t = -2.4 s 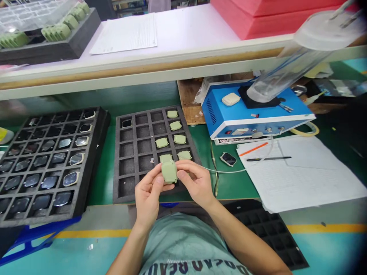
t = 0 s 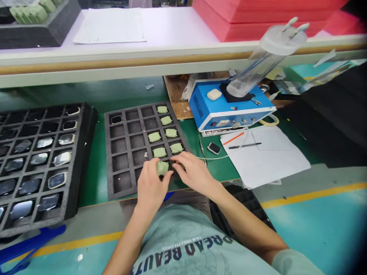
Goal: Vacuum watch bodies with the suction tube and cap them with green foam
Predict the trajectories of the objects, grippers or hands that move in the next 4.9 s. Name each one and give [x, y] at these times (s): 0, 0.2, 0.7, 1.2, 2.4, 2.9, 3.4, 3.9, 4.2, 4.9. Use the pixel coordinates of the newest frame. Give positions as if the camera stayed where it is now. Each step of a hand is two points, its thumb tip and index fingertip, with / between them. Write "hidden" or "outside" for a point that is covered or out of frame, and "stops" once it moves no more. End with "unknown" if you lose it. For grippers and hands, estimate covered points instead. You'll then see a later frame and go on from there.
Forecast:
green foam-capped watch body: [163, 167] [166, 165] [167, 165] [162, 171] [149, 173] [145, 178] [142, 181] [141, 184] [142, 184] [160, 166]
clear suction tube: [221, 157] [225, 157] [231, 155] [232, 155] [222, 160] stops
left hand: [167, 170]/[160, 161] [168, 170]/[166, 164] [169, 170]/[169, 159] [166, 169]/[157, 154] [147, 171]/[141, 162] [152, 175]/[140, 163] [134, 169]/[145, 162] [130, 173]/[140, 163] [131, 172]/[141, 163] [154, 169]/[152, 161]
right hand: [176, 165]/[171, 162] [180, 162]/[175, 160] [181, 162]/[176, 161] [174, 164]/[165, 162] [158, 176]/[159, 181] [165, 156]/[165, 160] [162, 175]/[157, 178] [153, 195]/[146, 199] [152, 196]/[146, 201] [163, 169]/[160, 160]

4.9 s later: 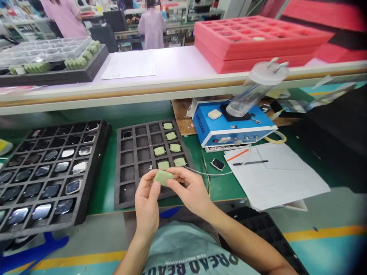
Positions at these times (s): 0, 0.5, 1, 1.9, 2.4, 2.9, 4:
orange stick tool: [238, 155] [238, 155] [238, 155] [241, 162] [263, 164] [198, 174] [180, 179]
left hand: [158, 180]/[156, 172] [165, 177]/[164, 165] [164, 171]/[167, 161] [165, 173]/[170, 164] [157, 172]/[162, 163] [159, 174]/[165, 164] [160, 176]/[167, 168]
right hand: [166, 181]/[163, 173] [171, 184]/[167, 181] [251, 162]/[247, 158] [251, 160]/[248, 162] [269, 169]/[268, 170] [208, 175]/[203, 176] [190, 179]/[185, 182]

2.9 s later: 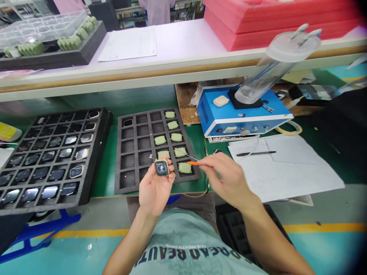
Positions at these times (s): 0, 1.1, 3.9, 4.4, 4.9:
green foam-capped watch body: hidden hidden hidden [151, 176] [128, 176]
orange stick tool: [195, 163] [177, 169] [253, 145] stops
left hand: [156, 163]/[163, 153] [156, 165]/[164, 157] [192, 103]/[178, 100] [156, 174]/[152, 166] [132, 177]/[133, 172]
right hand: [205, 165]/[200, 165] [186, 168]/[181, 171] unknown

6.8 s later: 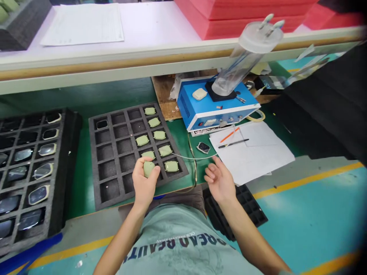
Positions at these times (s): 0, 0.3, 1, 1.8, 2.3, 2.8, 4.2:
clear suction tube: [209, 157] [213, 150] [215, 156] [215, 156] [215, 156] [214, 153] [212, 155]
right hand: [213, 159]/[213, 160] [186, 150]/[184, 151] [175, 154]/[168, 153] stops

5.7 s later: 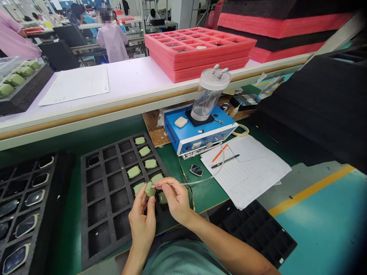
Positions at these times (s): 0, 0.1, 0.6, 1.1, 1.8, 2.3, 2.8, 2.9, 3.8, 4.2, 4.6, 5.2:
green foam-capped watch body: [150, 189] [150, 189] [150, 188] [151, 189] [150, 189] [150, 188] [150, 188] [150, 189] [150, 187] [145, 203] [151, 212] [151, 212]
clear suction tube: [206, 180] [207, 180] [207, 179] [208, 181] [207, 180] [207, 178] [206, 178] [207, 178] [208, 177] [213, 186] stops
left hand: [152, 196]/[147, 185] [152, 196]/[147, 185] [153, 196]/[147, 185] [153, 197]/[148, 185] [153, 197]/[147, 185] [152, 196]/[147, 184] [153, 196]/[147, 184] [153, 196]/[147, 184] [153, 196]/[147, 185] [141, 208]/[142, 196] [131, 215]/[135, 204] [129, 191]/[130, 182]
right hand: [164, 185]/[157, 186] [164, 185]/[157, 186] [164, 185]/[157, 186] [165, 186]/[158, 187] [164, 185]/[158, 186] [164, 185]/[157, 185] [164, 184]/[157, 185] [164, 184]/[157, 185] [164, 185]/[157, 186] [173, 185]/[167, 186] [172, 186]/[166, 187] [170, 186]/[164, 186]

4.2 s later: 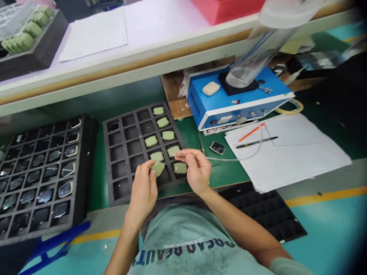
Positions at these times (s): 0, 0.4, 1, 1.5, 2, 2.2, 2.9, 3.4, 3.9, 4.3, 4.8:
green foam-capped watch body: [158, 168] [162, 176] [162, 176] [162, 176] hidden hidden hidden hidden hidden hidden hidden
green foam-capped watch body: [114, 127] [114, 127] [114, 127] [113, 136] [167, 156] [165, 156] stops
clear suction tube: [236, 160] [236, 159] [234, 160] [193, 162] [232, 162] [230, 159] [229, 160] [230, 159] [230, 159] [230, 158] [231, 156]
left hand: [154, 170]/[156, 161] [146, 175]/[149, 167] [144, 156]/[145, 148] [113, 140]/[115, 135] [164, 160]/[161, 152] [164, 159]/[160, 150] [166, 161]/[161, 155] stops
right hand: [189, 154]/[182, 155] [188, 155]/[181, 155] [185, 155]/[179, 155] [181, 163]/[177, 162] [183, 158]/[178, 155] [182, 158]/[177, 154] stops

